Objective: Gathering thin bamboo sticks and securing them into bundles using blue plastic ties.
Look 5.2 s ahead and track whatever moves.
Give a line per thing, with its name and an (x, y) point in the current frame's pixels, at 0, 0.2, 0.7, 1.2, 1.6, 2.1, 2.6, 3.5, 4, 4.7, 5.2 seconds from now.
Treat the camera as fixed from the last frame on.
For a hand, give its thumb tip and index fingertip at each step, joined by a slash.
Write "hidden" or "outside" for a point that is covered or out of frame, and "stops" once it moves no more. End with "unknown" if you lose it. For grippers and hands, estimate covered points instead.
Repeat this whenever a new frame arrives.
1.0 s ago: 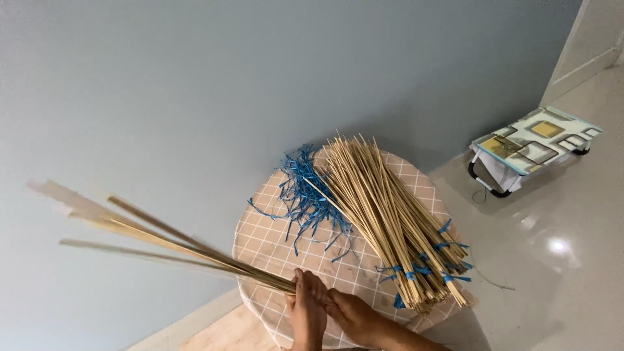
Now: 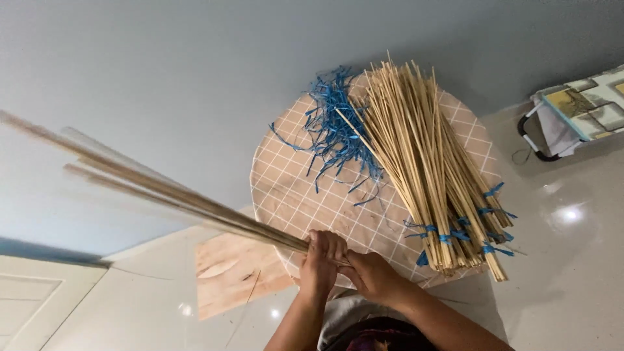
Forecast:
handful of thin bamboo sticks: (195, 206) (194, 224) (241, 187) (241, 199) (230, 190) (232, 284) (237, 295) (262, 293) (267, 290) (258, 290) (265, 287)
blue plastic tie: hidden hidden hidden hidden hidden hidden hidden hidden (319, 111) (295, 71) (389, 134)
left hand: (312, 232)/(323, 253) (305, 239)/(306, 259) (327, 239)/(325, 238) (335, 245)/(333, 261) (312, 249)/(315, 273) (368, 297)/(352, 263) (322, 229)/(313, 232) (326, 227)/(316, 233) (329, 228)/(320, 235) (328, 226)/(315, 232) (328, 231)/(323, 233)
right hand: (342, 272)/(345, 269) (342, 278)/(345, 269) (356, 276)/(358, 282) (355, 278)/(352, 287) (347, 289)/(354, 308) (364, 293)/(364, 294) (384, 206)/(374, 182) (330, 111)/(315, 101) (320, 105)/(317, 104) (292, 59)/(289, 55) (376, 87)/(382, 73)

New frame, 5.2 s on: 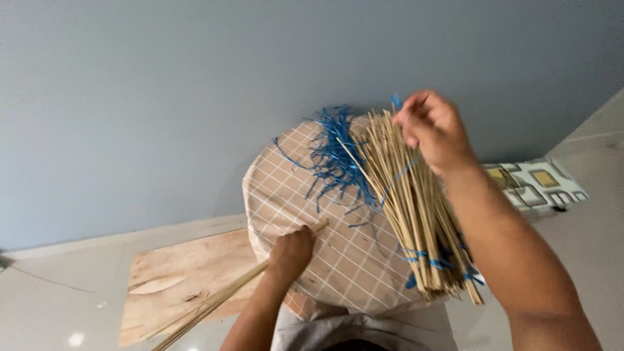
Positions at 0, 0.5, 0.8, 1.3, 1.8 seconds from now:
handful of thin bamboo sticks: (239, 284) (279, 270) (277, 287) (327, 270) (310, 287)
blue plastic tie: (405, 146) (362, 231) (369, 234) (377, 237) (363, 262)
left hand: (313, 237)/(306, 240) (369, 258)/(363, 254) (368, 263)/(371, 249) (372, 246)/(386, 228) (377, 262)/(378, 225)
right hand: (404, 110)/(409, 101) (378, 224)/(382, 183) (379, 232)/(388, 182) (373, 240)/(395, 195) (365, 260)/(363, 248)

